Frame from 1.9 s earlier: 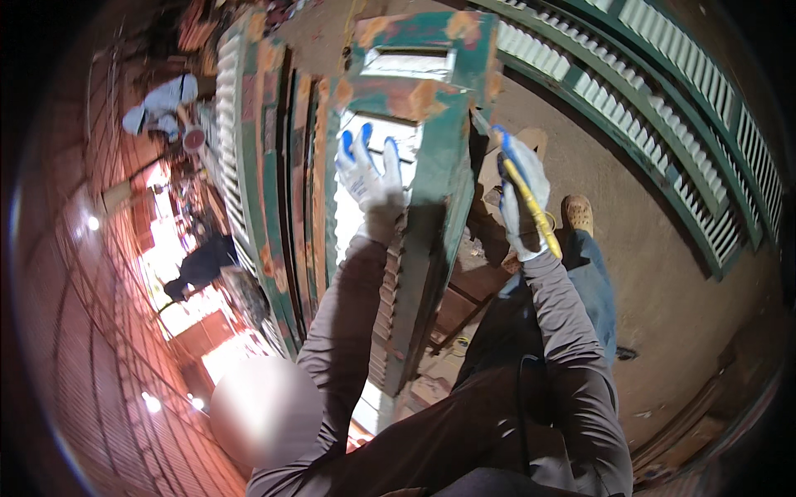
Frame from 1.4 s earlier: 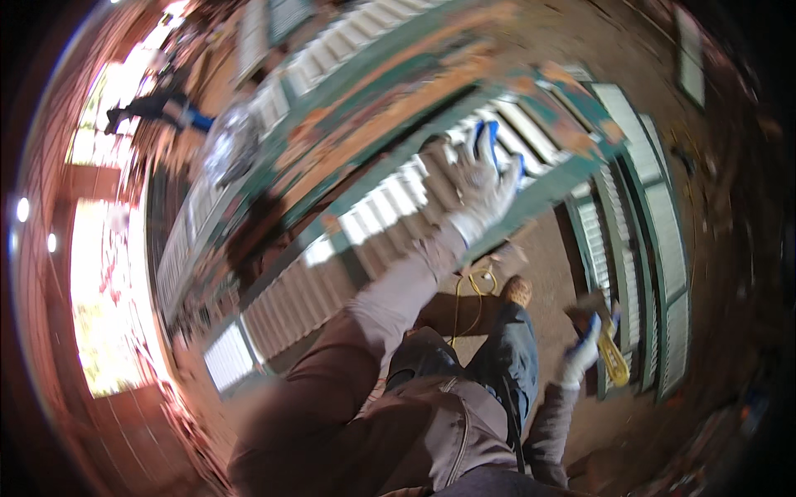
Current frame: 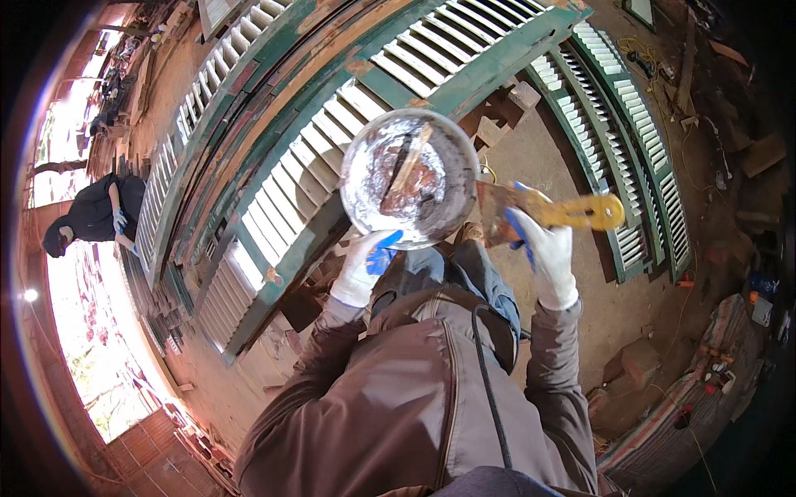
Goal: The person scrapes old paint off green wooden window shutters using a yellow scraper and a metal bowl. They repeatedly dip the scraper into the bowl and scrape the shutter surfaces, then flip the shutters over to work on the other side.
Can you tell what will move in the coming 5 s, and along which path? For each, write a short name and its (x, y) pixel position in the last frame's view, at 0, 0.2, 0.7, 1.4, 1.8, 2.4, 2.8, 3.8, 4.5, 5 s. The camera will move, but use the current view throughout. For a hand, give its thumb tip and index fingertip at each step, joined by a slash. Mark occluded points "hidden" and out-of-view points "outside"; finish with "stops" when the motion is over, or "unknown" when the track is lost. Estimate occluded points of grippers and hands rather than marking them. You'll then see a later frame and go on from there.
yellow-handled scraper: (545, 212) (511, 186) (475, 189) (507, 199) (454, 171) (451, 171) (437, 177) (444, 166) (455, 163) (419, 182)
metal bowl with paste and stick: (409, 178) (443, 182) (435, 192) (325, 172) (300, 152) (290, 153) stops
left hand: (386, 233)/(392, 223) (422, 241)/(418, 230) (420, 245)/(406, 210) (312, 223)/(324, 216) (312, 187)/(308, 179) (274, 188)/(286, 166) stops
right hand: (516, 211)/(516, 190) (488, 200)/(492, 194) (455, 205)/(457, 194) (485, 188)/(493, 170) (444, 161)/(456, 146) (446, 158)/(454, 146) (432, 173)/(439, 153) (440, 162)/(447, 142) (451, 157)/(457, 142) (411, 180)/(421, 161)

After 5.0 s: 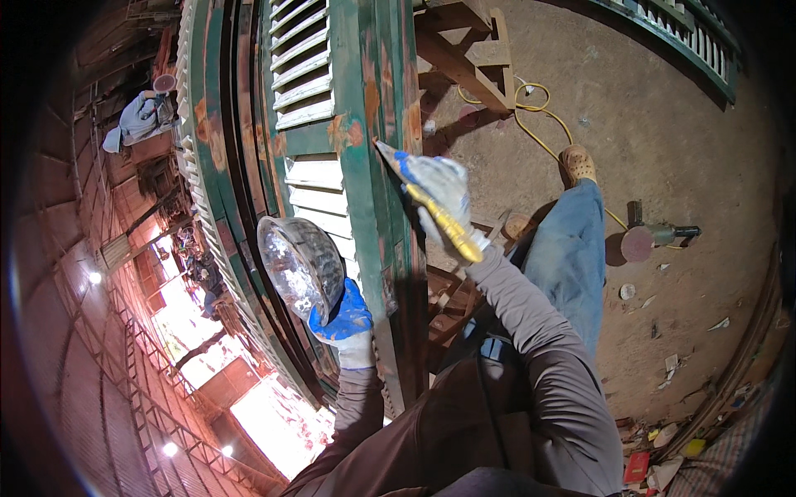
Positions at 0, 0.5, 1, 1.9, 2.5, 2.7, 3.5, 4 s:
yellow-handled scraper: (425, 199) (430, 191) (467, 170) (511, 249) (639, 320) (613, 334) (445, 382) (408, 381)
metal bowl with paste and stick: (301, 268) (300, 268) (302, 267) (308, 254) (331, 364) (344, 370) (343, 385) (343, 385)
left hand: (315, 307)/(318, 279) (313, 308)/(319, 275) (323, 297)/(333, 269) (330, 285)/(336, 256) (342, 378)/(344, 354) (354, 386)/(359, 368) (385, 379)/(378, 373) (379, 371)/(374, 363)
right hand: (416, 203)/(401, 179) (422, 190)/(413, 166) (443, 173)/(439, 153) (501, 267)/(483, 249) (620, 328)/(620, 305) (594, 341)/(593, 319) (430, 377)/(429, 367) (409, 376)/(409, 365)

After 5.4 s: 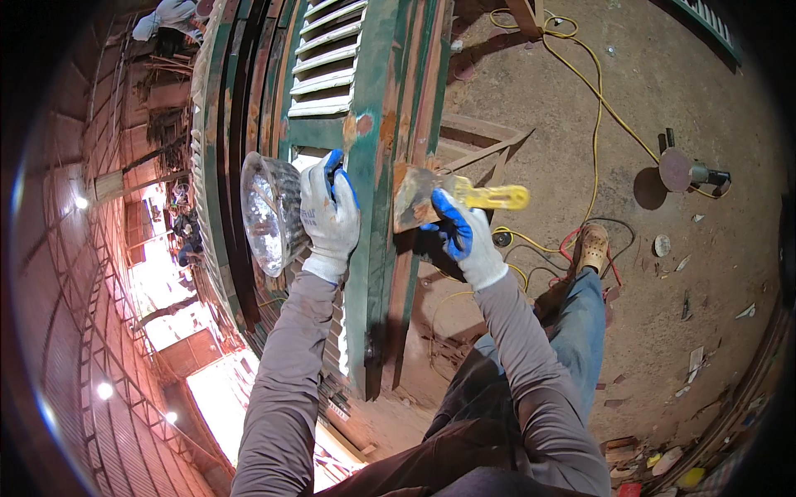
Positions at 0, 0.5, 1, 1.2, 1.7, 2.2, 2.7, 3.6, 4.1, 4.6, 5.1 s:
yellow-handled scraper: (455, 196) (416, 236) (432, 229) (442, 181) (450, 192) (436, 212) (445, 204) (437, 210) (492, 243) (467, 348) (432, 411)
left hand: (338, 172)/(334, 155) (340, 169)/(337, 151) (339, 170)/(337, 152) (339, 170)/(336, 153) (336, 172)/(333, 154) (337, 172)/(336, 154) (339, 168)/(336, 152) (338, 175)/(335, 156) (342, 168)/(338, 150) (349, 250)/(344, 235) (332, 321)/(318, 305)
right hand: (434, 206)/(428, 190) (410, 221)/(412, 197) (416, 212)/(416, 189) (426, 173)/(426, 150) (435, 184)/(434, 157) (419, 204)/(419, 177) (427, 207)/(428, 177) (427, 197)/(425, 171) (466, 229)/(466, 201) (446, 353)/(442, 331) (406, 399)/(411, 381)

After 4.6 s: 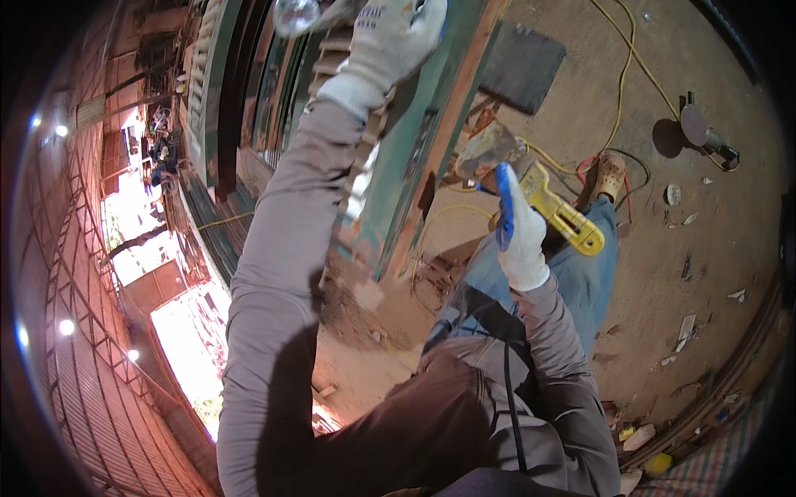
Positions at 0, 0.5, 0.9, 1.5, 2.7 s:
yellow-handled scraper: (532, 189) (468, 293) (415, 299) (425, 308) (429, 307)
left hand: outside (346, 152)/(332, 127) stops
right hand: (503, 197)/(502, 164) (434, 272)/(442, 245) (396, 287)/(407, 262) (403, 293)/(413, 270) (405, 295)/(422, 269)

